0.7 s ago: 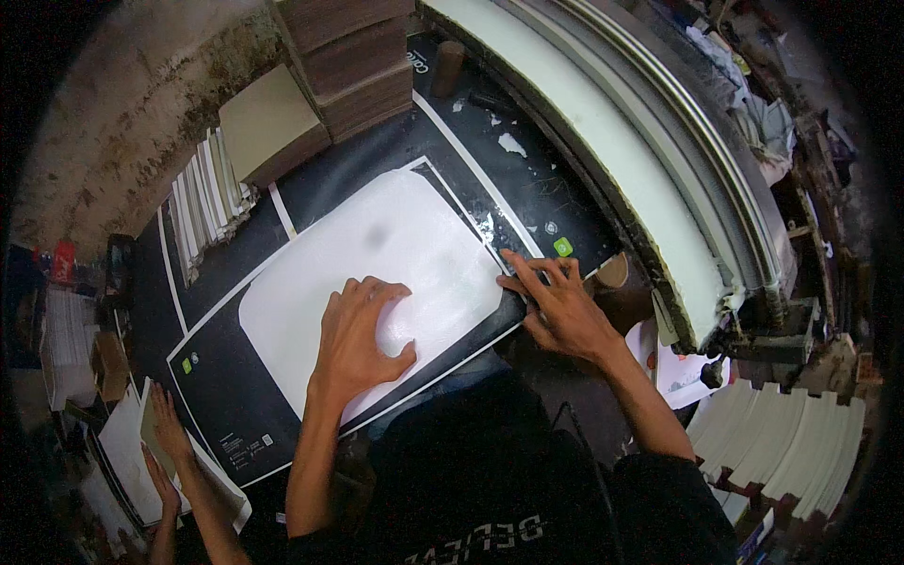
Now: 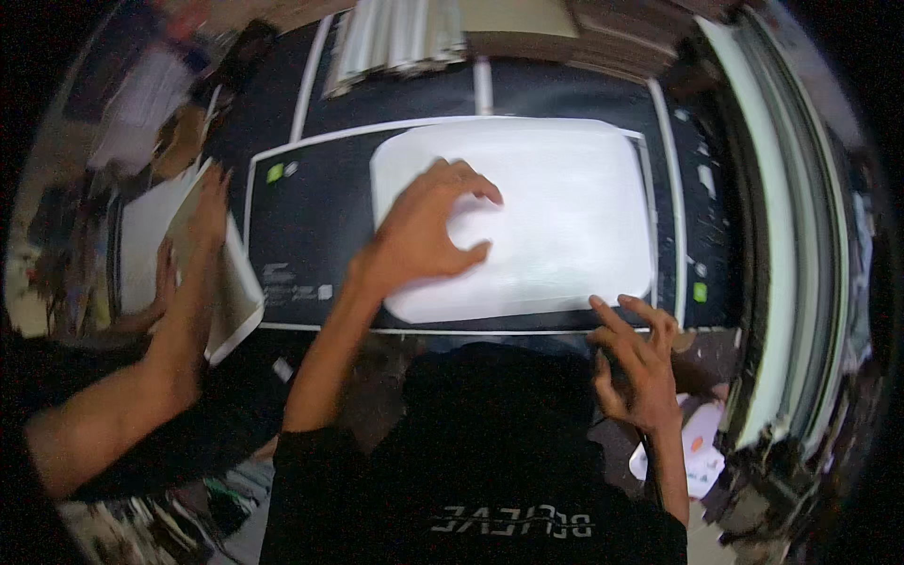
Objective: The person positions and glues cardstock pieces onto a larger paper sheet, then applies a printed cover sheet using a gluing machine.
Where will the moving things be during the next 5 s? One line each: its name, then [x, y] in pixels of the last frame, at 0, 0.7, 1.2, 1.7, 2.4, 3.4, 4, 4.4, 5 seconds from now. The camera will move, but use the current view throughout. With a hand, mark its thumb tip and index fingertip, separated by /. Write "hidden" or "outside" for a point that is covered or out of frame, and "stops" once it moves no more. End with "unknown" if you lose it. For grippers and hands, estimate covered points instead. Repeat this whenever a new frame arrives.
grey-brown cardstock board: hidden hidden hidden hidden hidden [421, 113] [441, 208] [444, 216] [444, 218]
left hand: [473, 247]/[484, 204] [394, 259]/[392, 204] [397, 268]/[383, 206] [391, 266]/[386, 207] [505, 303]/[541, 229] [404, 182]/[356, 132] [438, 273]/[372, 209] [440, 283]/[380, 210] [441, 285]/[381, 213]
right hand: [601, 364]/[593, 327] [446, 367]/[430, 334] [415, 200]/[393, 156] [467, 214]/[455, 168] [596, 150]/[603, 91] [565, 66]/outside [498, 243]/[510, 231] stops

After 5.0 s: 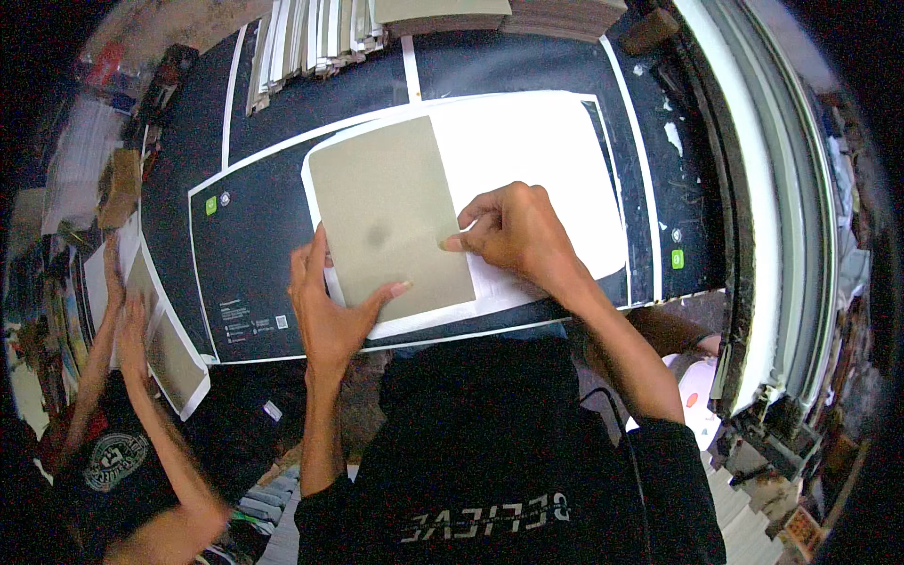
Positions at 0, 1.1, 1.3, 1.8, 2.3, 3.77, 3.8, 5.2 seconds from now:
grey-brown cardstock board: [391, 220] [392, 218] [395, 219] [394, 220] [395, 218] [369, 232] stops
grey-brown cardstock board: hidden hidden hidden hidden hidden outside outside [525, 200]
left hand: [399, 289]/[325, 223] [436, 211]/[406, 155] unknown
right hand: [458, 242]/[471, 224] [460, 244]/[468, 225] [461, 246]/[473, 229] [464, 244]/[471, 224] [461, 244]/[468, 223] [520, 21]/outside [536, 36]/[549, 6] [589, 255]/[602, 245]

